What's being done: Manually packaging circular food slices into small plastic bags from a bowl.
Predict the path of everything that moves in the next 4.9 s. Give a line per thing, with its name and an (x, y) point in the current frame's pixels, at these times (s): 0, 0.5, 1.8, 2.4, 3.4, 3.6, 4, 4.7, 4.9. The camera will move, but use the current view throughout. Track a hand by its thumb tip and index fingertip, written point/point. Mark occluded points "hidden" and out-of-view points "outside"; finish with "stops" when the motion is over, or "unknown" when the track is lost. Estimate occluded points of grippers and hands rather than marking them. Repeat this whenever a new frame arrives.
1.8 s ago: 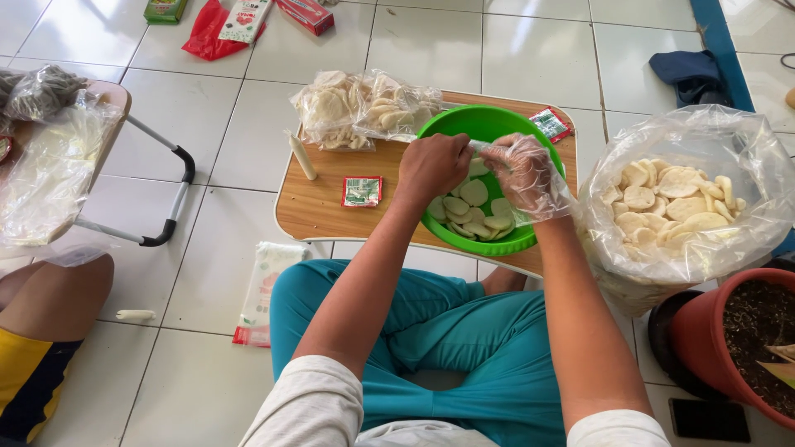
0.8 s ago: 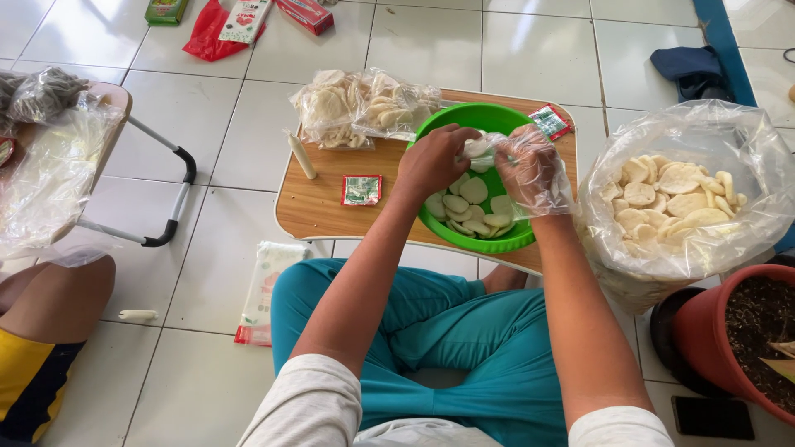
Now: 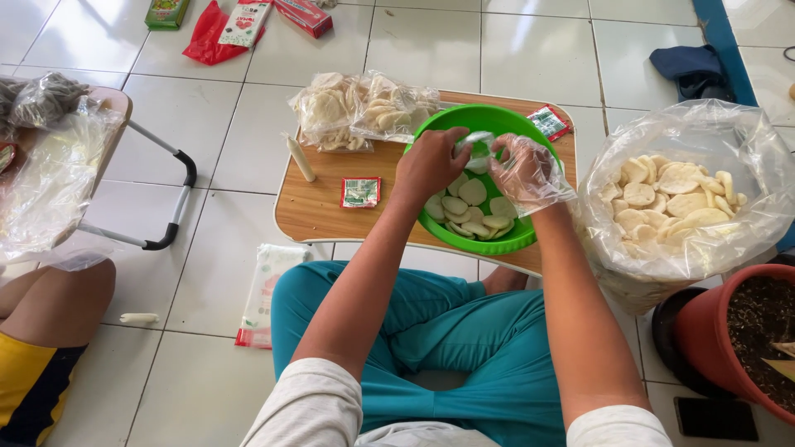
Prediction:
small clear plastic bag: (478, 151) (478, 150) (481, 157) (475, 170) stops
round white food slice: hidden (486, 196) (500, 137) (476, 156) hidden hidden hidden hidden hidden
left hand: (465, 149)/(467, 133) (460, 146)/(469, 131) (466, 147)/(466, 142) (464, 156)/(459, 157) (469, 161)/(468, 158) (466, 163)/(466, 157) (465, 170)/(473, 159) (471, 178)/(470, 163) (460, 175)/(468, 163)
right hand: (488, 163)/(495, 155) (477, 192)/(483, 166) (504, 138)/(507, 136) (481, 171)/(479, 164) (468, 176)/(484, 165) (469, 175)/(485, 165) (471, 171)/(492, 166) (480, 170)/(501, 169) (487, 168)/(496, 166)

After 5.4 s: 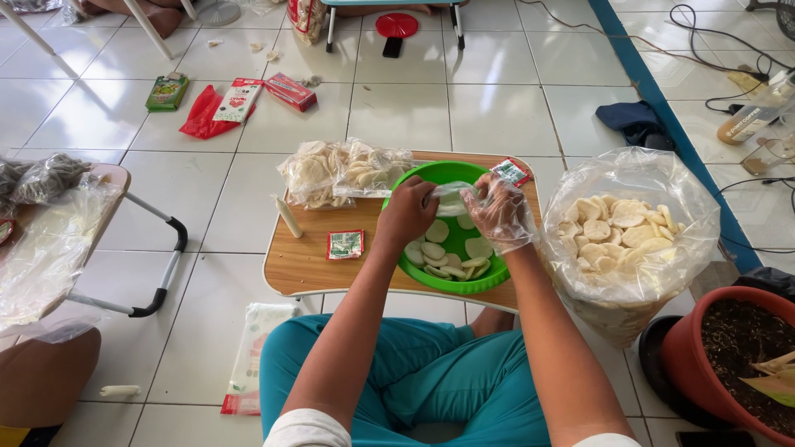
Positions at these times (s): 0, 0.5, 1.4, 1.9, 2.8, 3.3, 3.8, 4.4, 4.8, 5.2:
round white food slice: (467, 221) (467, 221) (464, 227) (463, 231) (449, 197) hidden hidden hidden hidden hidden
left hand: (436, 197)/(437, 192) (425, 189)/(424, 185) (426, 197)/(427, 187) (428, 198)/(427, 188) (433, 200)/(433, 192) (440, 199)/(442, 191) (445, 201)/(452, 192) (456, 220)/(453, 174) (455, 228)/(452, 182) (451, 216)/(455, 186)
right hand: (464, 196)/(477, 192) (460, 211)/(464, 206) (470, 242)/(458, 225) (463, 224)/(463, 219) (455, 206)/(451, 202) (448, 213)/(447, 196) (449, 220)/(453, 213) (457, 202)/(455, 200) (461, 197)/(457, 196) (474, 199)/(461, 197)

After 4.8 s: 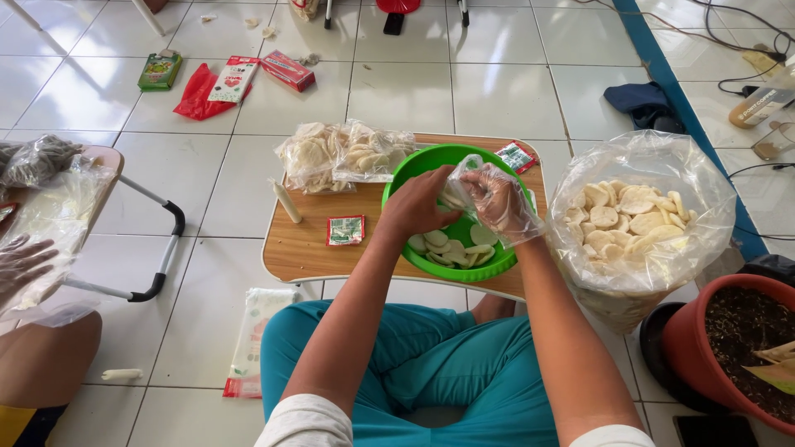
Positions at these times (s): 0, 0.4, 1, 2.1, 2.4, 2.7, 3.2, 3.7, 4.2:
small clear plastic bag: (460, 186) (463, 185) (463, 184) (451, 154) (455, 155) (454, 157) (454, 158) (461, 171) (460, 177)
round white food slice: hidden hidden hidden (461, 197) (461, 197) (474, 205) (501, 155) (475, 169) hidden
left hand: (458, 215)/(456, 168) (455, 203)/(459, 172) (457, 204)/(449, 177) (451, 173)/(436, 149) (451, 174)/(435, 151) (456, 175)/(437, 152) (455, 174)/(434, 158) (461, 190)/(445, 166) (467, 201)/(451, 169)
right hand: (466, 183)/(461, 183) (478, 185)/(465, 183) (485, 169)/(486, 171) (472, 218)/(460, 194) (466, 210)/(460, 201) (465, 211)/(467, 194) (511, 162)/(510, 137) (476, 171)/(476, 174) (464, 180)/(470, 184)

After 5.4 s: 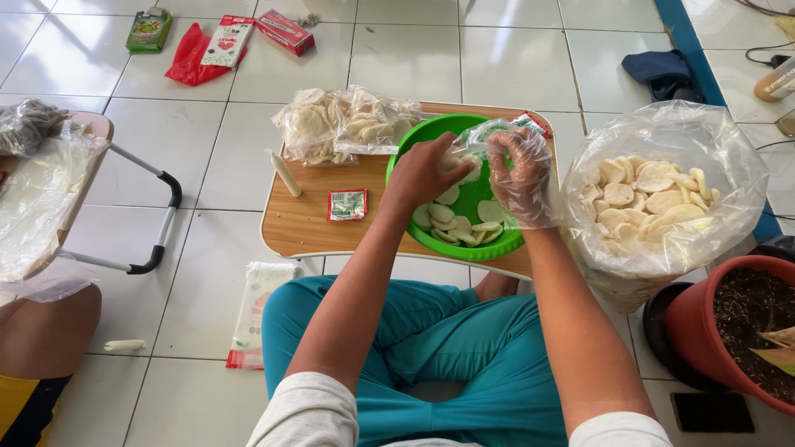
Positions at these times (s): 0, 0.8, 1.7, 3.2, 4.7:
small clear plastic bag: (471, 150) (455, 115) (464, 123) (472, 144) (468, 159)
round white food slice: (447, 194) (447, 194) (459, 186) (501, 132) hidden
left hand: (472, 169)/(459, 143) (458, 137)/(433, 119) (461, 156)/(441, 121) (458, 167)/(460, 129) (465, 152)/(460, 140)
right hand: (489, 145)/(486, 142) (464, 187)/(460, 167) (468, 170)/(462, 156) (513, 133)/(511, 121) (477, 156)/(472, 153)

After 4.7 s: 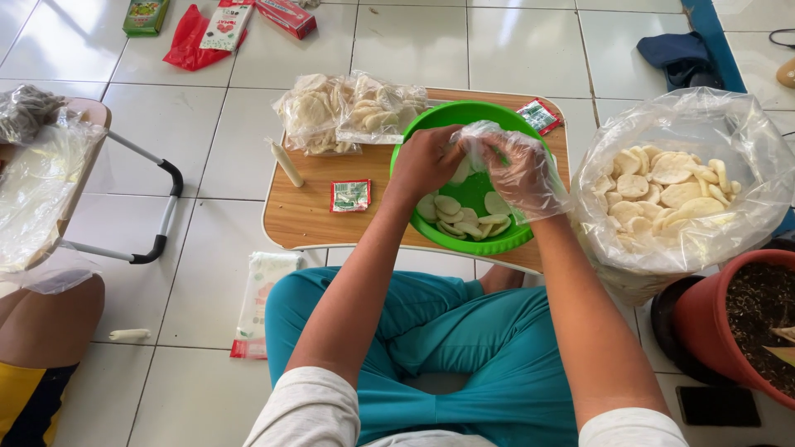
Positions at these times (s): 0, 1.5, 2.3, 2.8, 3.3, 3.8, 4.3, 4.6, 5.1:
small clear plastic bag: (473, 149) (473, 151) (474, 143) (477, 145) (469, 128) (471, 148) (471, 143) (466, 122) (469, 138)
round white food slice: hidden hidden (445, 204) (445, 204) (445, 204) (445, 204) (445, 204) (463, 187) (506, 124)
left hand: (470, 142)/(464, 130) (482, 156)/(471, 115) (470, 166)/(475, 120) (479, 159)/(476, 129) (464, 147)/(456, 111) (472, 161)/(462, 107) (467, 160)/(455, 101) (465, 151)/(441, 96) (455, 161)/(455, 117)
right hand: (482, 146)/(477, 143) (474, 144)/(480, 141) (481, 150)/(488, 143) (498, 134)/(502, 123) (513, 132)/(519, 109) (465, 176)/(472, 144) (448, 220)/(444, 194) (463, 180)/(464, 174) (518, 120)/(520, 111)

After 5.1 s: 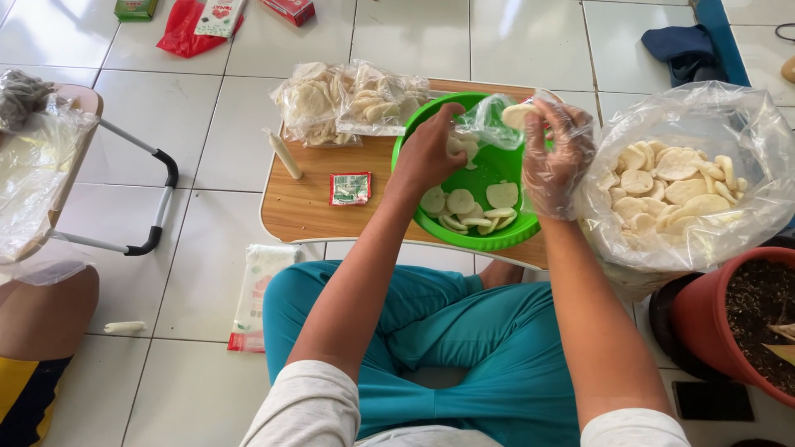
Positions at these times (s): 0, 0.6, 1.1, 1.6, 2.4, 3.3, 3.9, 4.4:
small clear plastic bag: (476, 130) (479, 146) (472, 149) (476, 147) (454, 116) (462, 122) (473, 142) (472, 141)
round white food slice: (461, 201) (461, 201) (461, 201) (461, 201) (461, 201) (503, 137) (489, 137) hidden
left hand: (460, 154)/(461, 109) (474, 161)/(477, 127) (474, 138)/(474, 145) (486, 163)/(485, 111) (464, 122)/(426, 75) (464, 140)/(442, 88) (485, 156)/(474, 116) (483, 141)/(472, 103)
right hand: (528, 113)/(530, 104) (488, 136)/(496, 137) (475, 149)/(481, 142) (482, 149)/(483, 137) (467, 191)/(472, 176) (520, 129)/(518, 129) (492, 131)/(497, 128) (472, 151)/(480, 125)

